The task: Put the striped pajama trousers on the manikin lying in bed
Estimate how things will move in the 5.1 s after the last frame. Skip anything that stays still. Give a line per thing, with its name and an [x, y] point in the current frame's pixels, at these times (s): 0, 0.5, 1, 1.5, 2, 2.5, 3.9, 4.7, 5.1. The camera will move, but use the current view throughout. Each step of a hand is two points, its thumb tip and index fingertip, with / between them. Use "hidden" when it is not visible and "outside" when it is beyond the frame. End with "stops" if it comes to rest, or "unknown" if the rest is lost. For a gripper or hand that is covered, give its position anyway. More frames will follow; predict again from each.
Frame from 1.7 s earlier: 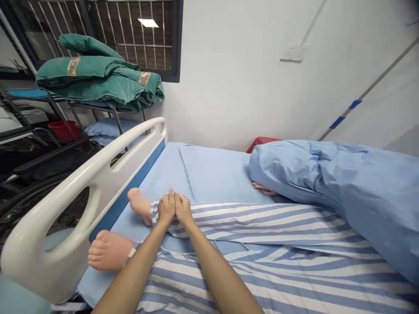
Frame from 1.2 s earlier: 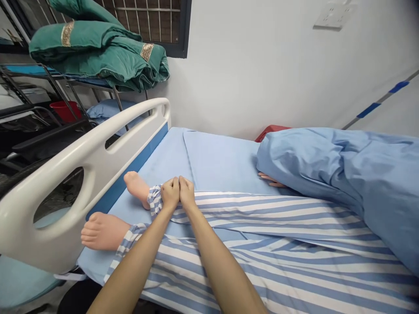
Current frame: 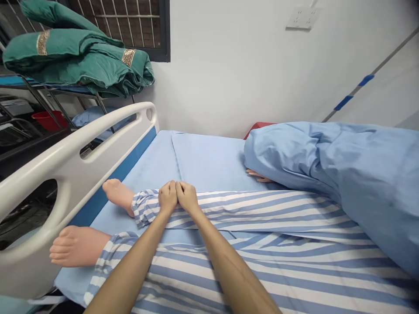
blue and white striped pajama trousers: [242, 241] [243, 240] [245, 240] [247, 240] [245, 241] [244, 241] [252, 242] [256, 241] [260, 242]
left hand: [173, 182]/[174, 192] [184, 181]/[185, 189] [191, 179]/[191, 187] [198, 181]/[199, 191] [210, 177]/[211, 187] [212, 178]/[213, 188] [235, 180]/[236, 188] [250, 177]/[252, 186] [255, 178]/[256, 188]
right hand: [176, 181]/[179, 192] [188, 176]/[190, 186] [196, 178]/[193, 189] [203, 177]/[204, 188] [216, 174]/[214, 185] [217, 179]/[215, 189] [239, 174]/[235, 183] [259, 173]/[258, 182] [263, 175]/[259, 186]

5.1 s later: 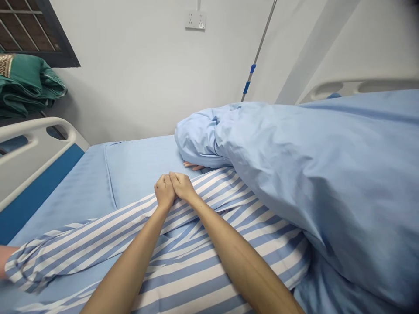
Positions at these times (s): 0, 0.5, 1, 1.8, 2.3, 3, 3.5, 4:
blue and white striped pajama trousers: [174, 239] [178, 234] [175, 237] [180, 238] [179, 232] [183, 236] [172, 239] [157, 242]
left hand: [168, 175]/[171, 184] [177, 164]/[180, 172] [182, 169]/[185, 178] [197, 167]/[200, 171] [202, 158]/[205, 165] [206, 165]/[209, 172] [83, 198]/[83, 209] [60, 222]/[68, 228]
right hand: [171, 170]/[171, 182] [185, 161]/[185, 173] [186, 164]/[184, 173] [198, 157]/[192, 163] [210, 155]/[206, 164] [213, 156]/[209, 165] [211, 157]/[207, 165] [204, 161]/[205, 169]

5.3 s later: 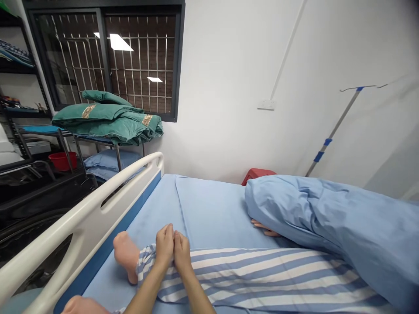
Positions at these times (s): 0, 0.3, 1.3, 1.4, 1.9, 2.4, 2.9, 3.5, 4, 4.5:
blue and white striped pajama trousers: [239, 286] [240, 284] [256, 282] [254, 281] [261, 280] [268, 293] outside outside outside outside
left hand: [171, 229]/[173, 240] [177, 237]/[179, 248] [198, 234]/[199, 246] [199, 235]/[199, 247] [215, 233]/[216, 244] [222, 233]/[220, 245] [236, 235]/[237, 247] [254, 230]/[255, 241] [259, 236]/[262, 248] [277, 231]/[281, 241]
right hand: [177, 232]/[172, 244] [182, 228]/[181, 241] [205, 230]/[202, 243] [209, 231]/[207, 245] [219, 229]/[217, 241] [230, 234]/[227, 245] [242, 228]/[240, 240] [262, 229]/[261, 242] [266, 231]/[265, 242] [285, 231]/[285, 242]

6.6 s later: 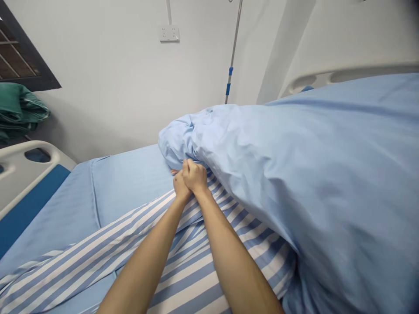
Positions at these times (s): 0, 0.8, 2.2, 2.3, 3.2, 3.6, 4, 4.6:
blue and white striped pajama trousers: [162, 249] [134, 272] outside outside outside outside outside outside
left hand: [188, 171]/[190, 176] outside outside outside outside outside outside outside
right hand: [187, 162]/[185, 167] [192, 169]/[192, 176] outside outside outside outside outside outside

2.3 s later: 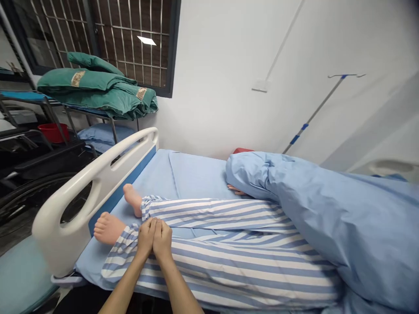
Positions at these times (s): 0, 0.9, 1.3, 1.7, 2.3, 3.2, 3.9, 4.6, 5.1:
blue and white striped pajama trousers: [213, 235] [214, 242] [215, 242] stops
left hand: [156, 220]/[156, 229] [159, 215]/[156, 225] [164, 220]/[162, 230] [164, 222]/[164, 232] [171, 221]/[168, 232] [180, 227]/[181, 232] [192, 219]/[190, 231] [193, 226]/[193, 236] [198, 227]/[196, 238]
right hand: [159, 221]/[152, 230] [164, 221]/[156, 230] [168, 220]/[161, 229] [168, 220]/[162, 230] [175, 223]/[168, 232] [186, 226]/[182, 237] [196, 226]/[188, 236] [198, 224]/[193, 236] [202, 226]/[196, 237]

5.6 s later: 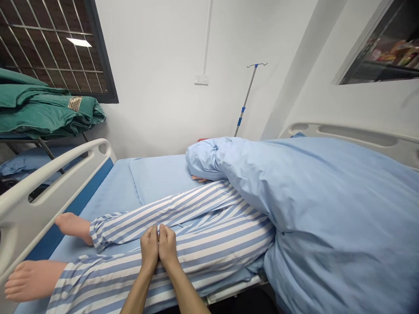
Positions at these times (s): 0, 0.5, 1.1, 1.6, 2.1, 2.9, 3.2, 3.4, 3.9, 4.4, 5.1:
left hand: [158, 224]/[158, 236] [160, 226]/[161, 237] [168, 227]/[169, 237] [171, 226]/[171, 238] [172, 228]/[173, 238] [187, 226]/[188, 237] [186, 226]/[188, 237] [187, 226]/[190, 236] [194, 220]/[194, 233] [192, 224]/[193, 236] [203, 218]/[200, 228]
right hand: [163, 224]/[159, 238] [161, 224]/[158, 236] [172, 225]/[169, 236] [175, 223]/[173, 234] [173, 225]/[172, 235] [195, 218]/[192, 230] [192, 216]/[190, 229] [192, 220]/[189, 231] [199, 220]/[195, 231] [197, 218]/[196, 231] [207, 220]/[204, 231]

